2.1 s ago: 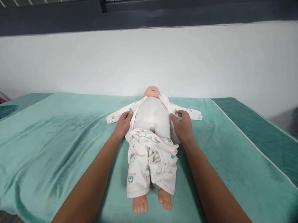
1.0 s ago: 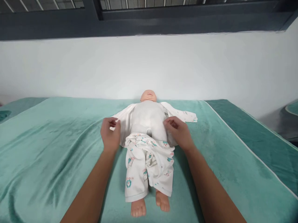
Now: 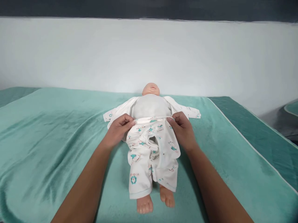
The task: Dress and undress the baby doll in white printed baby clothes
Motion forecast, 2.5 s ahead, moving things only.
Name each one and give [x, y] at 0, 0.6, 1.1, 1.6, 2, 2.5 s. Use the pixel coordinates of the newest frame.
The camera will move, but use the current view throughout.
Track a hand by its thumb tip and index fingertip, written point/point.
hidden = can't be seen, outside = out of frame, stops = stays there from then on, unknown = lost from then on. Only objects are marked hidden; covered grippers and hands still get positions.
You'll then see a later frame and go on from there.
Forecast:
white printed baby pants: [153, 152] [152, 149] [153, 150] [153, 149] [152, 146] [151, 146]
left hand: [135, 121]/[132, 125] [136, 114]/[133, 120] [134, 133]/[135, 122] [135, 130]/[140, 121] [137, 118]/[135, 119] [138, 122]/[136, 121]
right hand: [168, 118]/[173, 122] [168, 117]/[170, 123] [167, 131]/[171, 128] [168, 121]/[169, 119] [167, 115]/[165, 113] [162, 124]/[162, 120]

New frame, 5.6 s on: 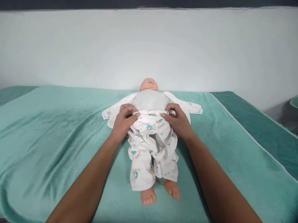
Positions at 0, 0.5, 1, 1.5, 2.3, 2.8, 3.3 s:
white printed baby pants: [153, 146] [153, 145] [153, 139] [152, 140] [151, 140] [151, 139] [151, 136]
left hand: [139, 114]/[137, 112] [139, 112]/[137, 112] [139, 98]/[137, 99] [141, 94]/[139, 97] [140, 93]/[138, 96] [140, 94]/[142, 93] [137, 105]/[141, 97]

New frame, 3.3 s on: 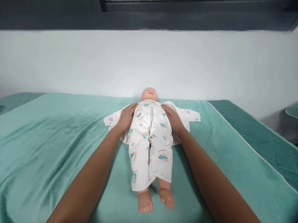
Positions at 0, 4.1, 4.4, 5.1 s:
right hand: [163, 110]/[158, 106] [163, 116]/[163, 116] [164, 114]/[163, 113] [159, 162]/[157, 153]

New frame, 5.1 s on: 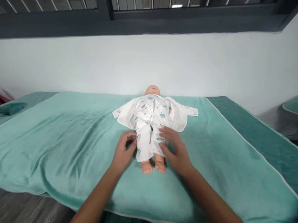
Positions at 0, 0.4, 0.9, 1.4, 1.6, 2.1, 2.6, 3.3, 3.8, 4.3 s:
white printed baby pants: [152, 127] [152, 126] [150, 128] [149, 132] [150, 133] [152, 128] [153, 128] [154, 136] [154, 138] [153, 135]
left hand: [136, 139]/[136, 134] [139, 157]/[140, 157] [137, 157]/[137, 156] [129, 169]/[130, 169] [129, 171]/[130, 171] [154, 160]/[161, 154] [159, 151]/[161, 153] [165, 179]/[171, 180] [144, 117]/[146, 111] [150, 95]/[149, 97]
right hand: [160, 142]/[159, 136] [155, 159]/[150, 156] [142, 163]/[144, 165] [154, 169]/[150, 170] [152, 176]/[147, 176] [166, 155]/[164, 153] [172, 154]/[170, 156] [181, 180]/[180, 182] [173, 121]/[170, 117] [161, 97]/[159, 97]

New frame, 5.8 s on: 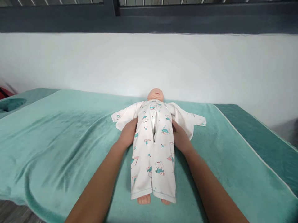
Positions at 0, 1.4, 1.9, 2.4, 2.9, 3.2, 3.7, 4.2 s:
white printed baby pants: [154, 151] [153, 143] [156, 143] [161, 152] stops
left hand: [142, 126]/[145, 121] [148, 134]/[148, 127] [147, 133]/[148, 123] [141, 141]/[140, 146] [137, 141]/[136, 146] [126, 128]/[129, 127] [126, 126]/[123, 125] [130, 122]/[125, 124]

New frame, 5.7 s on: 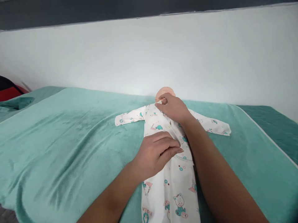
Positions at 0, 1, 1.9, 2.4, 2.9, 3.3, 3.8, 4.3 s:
left hand: [182, 148]/[181, 152] [160, 105]/[162, 107] [168, 100]/[168, 101] [168, 102]/[168, 101] [170, 102]/[168, 100] [166, 106]/[169, 101] [164, 107]/[169, 105] [163, 107]/[168, 104]
right hand: [159, 104]/[159, 101] [171, 106]/[177, 108] [172, 100]/[171, 103] [169, 102]/[169, 104] [169, 107]/[168, 105] [170, 109]/[169, 99] [171, 112]/[168, 110] [169, 114]/[165, 111]

